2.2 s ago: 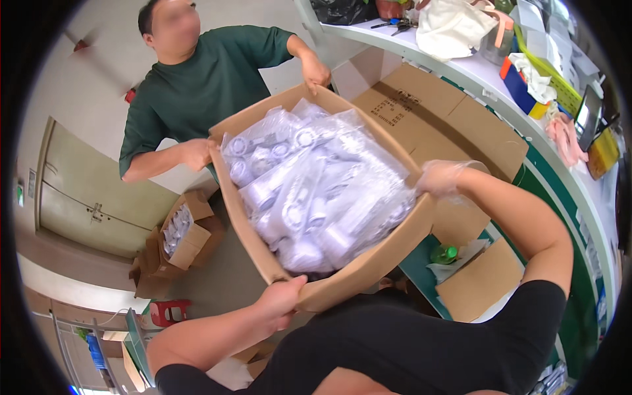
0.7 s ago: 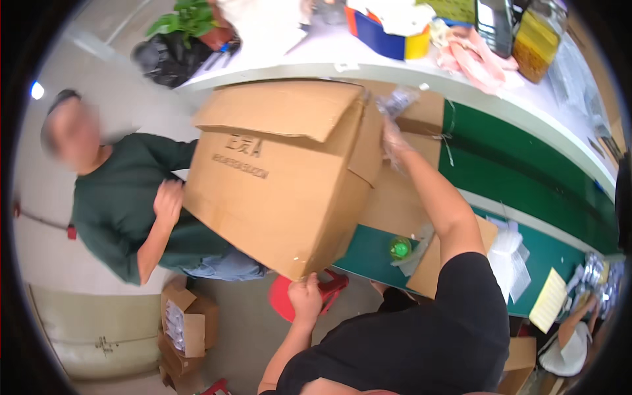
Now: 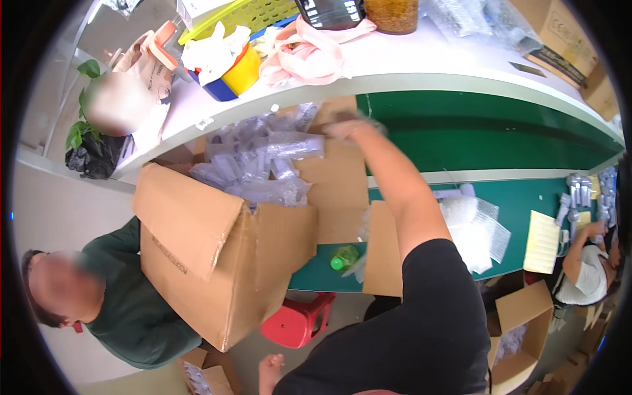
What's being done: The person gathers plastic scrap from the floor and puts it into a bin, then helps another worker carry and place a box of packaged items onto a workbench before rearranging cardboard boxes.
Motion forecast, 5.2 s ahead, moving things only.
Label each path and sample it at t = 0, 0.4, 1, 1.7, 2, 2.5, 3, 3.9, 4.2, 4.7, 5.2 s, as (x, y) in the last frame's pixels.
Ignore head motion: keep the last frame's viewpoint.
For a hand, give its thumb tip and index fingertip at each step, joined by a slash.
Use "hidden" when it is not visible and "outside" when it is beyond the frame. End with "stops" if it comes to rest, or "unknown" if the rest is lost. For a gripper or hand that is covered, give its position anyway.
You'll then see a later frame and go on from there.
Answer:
thin clear plastic strip: (368, 107) (375, 120) (393, 86) (323, 371) (268, 361) (202, 385) (156, 311) hidden hidden hidden hidden
left hand: (278, 357)/(282, 364) (290, 380)/(294, 386) outside outside outside outside (199, 384)/(202, 386) (139, 314)/(141, 315) (147, 311)/(148, 312) (155, 293)/(156, 294) (189, 337)/(190, 333)
right hand: (325, 137)/(334, 135) (368, 139)/(367, 128) (412, 97)/(410, 86) (333, 368)/(335, 362) (279, 359)/(282, 353) (214, 386)/(217, 382) (167, 315)/(171, 312) (173, 246)/(176, 243) (166, 289)/(168, 290) (195, 362)/(200, 363) outside

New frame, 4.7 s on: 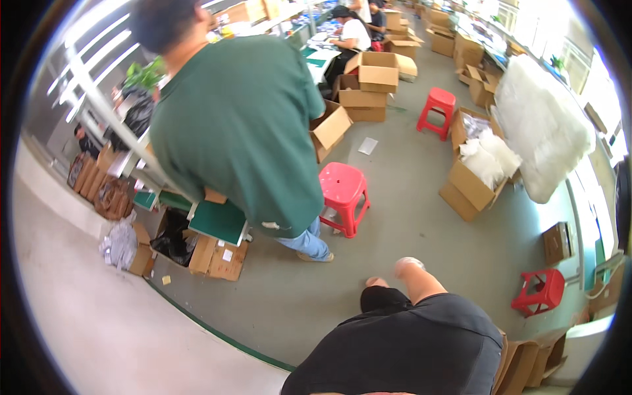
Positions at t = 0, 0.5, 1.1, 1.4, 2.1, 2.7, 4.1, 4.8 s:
small bubble wrap pouch: (367, 146) (367, 146) (367, 146) (367, 146) (367, 146) (371, 113) (298, 67) hidden
left hand: (289, 377)/(291, 380) (355, 270)/(350, 274) (364, 149)/(365, 151) (326, 103)/(323, 104) (302, 108)/(294, 98) (304, 112)/(294, 101) (335, 130)/(335, 137) (359, 153)/(364, 156)
right hand: (399, 274)/(399, 273) (455, 234)/(453, 236) (472, 205)/(471, 206) (440, 155)/(442, 155) (374, 162)/(375, 162) (364, 109)/(364, 109) (307, 59)/(307, 61) (332, 113)/(337, 118)

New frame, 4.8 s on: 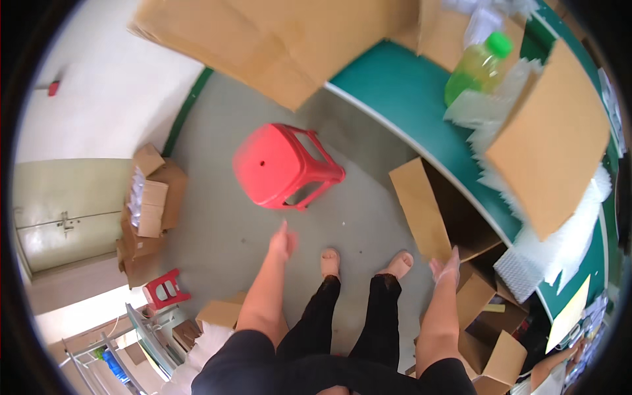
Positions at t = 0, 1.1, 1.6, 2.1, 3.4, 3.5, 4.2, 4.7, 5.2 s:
empty open cardboard box: (444, 212) (389, 269) (368, 302) (248, 261) (246, 187) (238, 188) (240, 174) (209, 156) (209, 156)
left hand: (280, 221)/(289, 228) (320, 293)/(321, 277) (294, 342)/(298, 325) (224, 341)/(222, 328) (201, 277)/(197, 262) (195, 279)/(192, 264) (198, 256)/(191, 251) unknown
right hand: (457, 246)/(447, 249) (405, 368)/(416, 362) (397, 393)/(413, 384) outside/(362, 379) (458, 274)/(458, 272) (460, 268)/(461, 265) (462, 333)/(464, 324) (520, 303)/(519, 302) (580, 256)/(579, 252)

